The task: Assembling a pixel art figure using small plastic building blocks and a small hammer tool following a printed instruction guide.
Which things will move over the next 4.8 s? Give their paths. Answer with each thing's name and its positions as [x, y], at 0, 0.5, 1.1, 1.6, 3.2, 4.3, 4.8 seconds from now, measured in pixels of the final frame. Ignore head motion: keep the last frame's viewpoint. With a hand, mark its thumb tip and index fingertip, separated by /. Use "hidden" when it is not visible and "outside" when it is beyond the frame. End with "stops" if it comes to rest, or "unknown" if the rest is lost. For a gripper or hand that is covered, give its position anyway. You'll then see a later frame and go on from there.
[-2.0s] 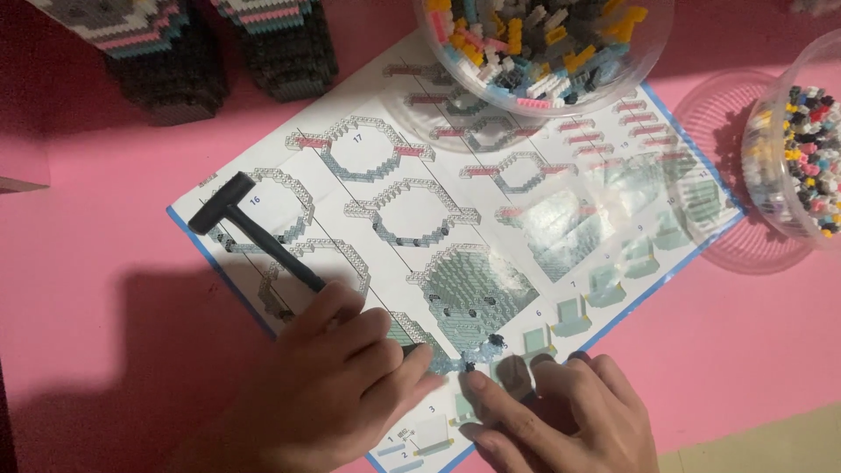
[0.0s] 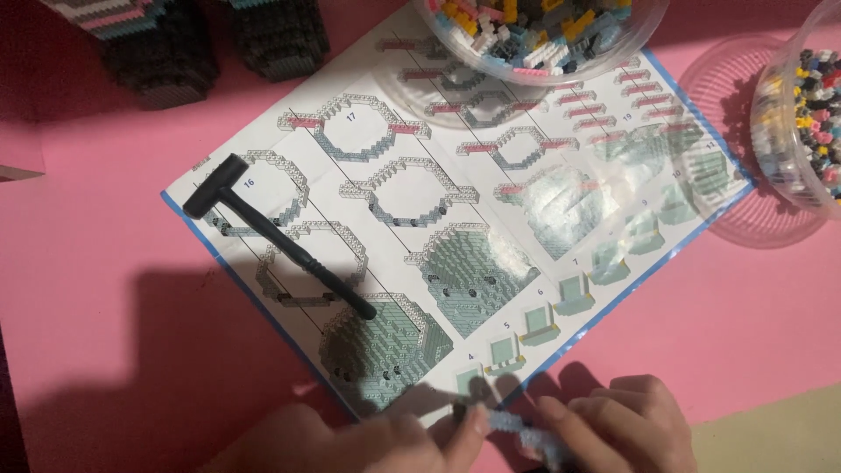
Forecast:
light blue and black block assembly: [510, 424] [469, 348] [481, 347] [493, 347] [495, 339] [488, 331] [483, 330]
left hand: [432, 446]/[470, 398] [452, 348]/[450, 332] [487, 382]/[483, 338] [484, 384]/[479, 337] [462, 346]/[482, 338] [467, 339]/[479, 330] [462, 331]/[475, 329]
right hand: [535, 422]/[547, 399] [544, 374]/[541, 356] [526, 364]/[521, 336] [541, 379]/[532, 360] unknown

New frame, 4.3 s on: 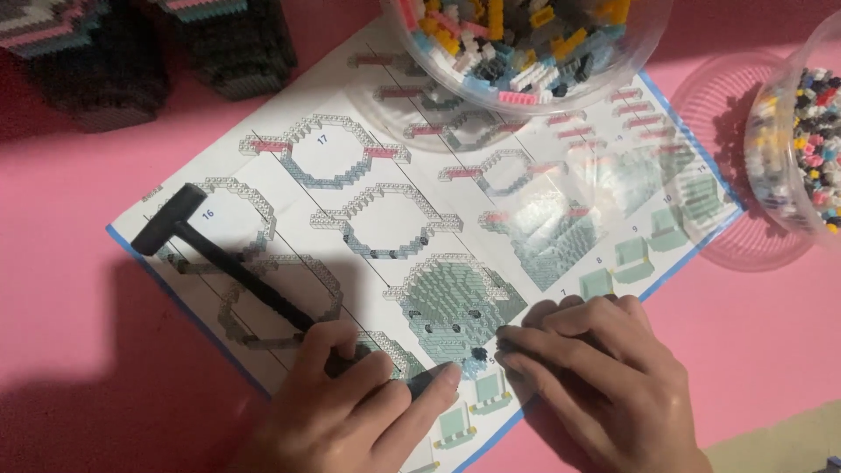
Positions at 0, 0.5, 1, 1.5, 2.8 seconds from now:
left hand: [445, 376]/[458, 368] [440, 369]/[453, 367] [435, 377]/[449, 366] [429, 384]/[451, 363] [433, 388]/[457, 361]
right hand: [511, 363]/[505, 332] [500, 367]/[487, 349] [494, 365]/[492, 353] [492, 374]/[496, 344] [519, 374]/[524, 342]

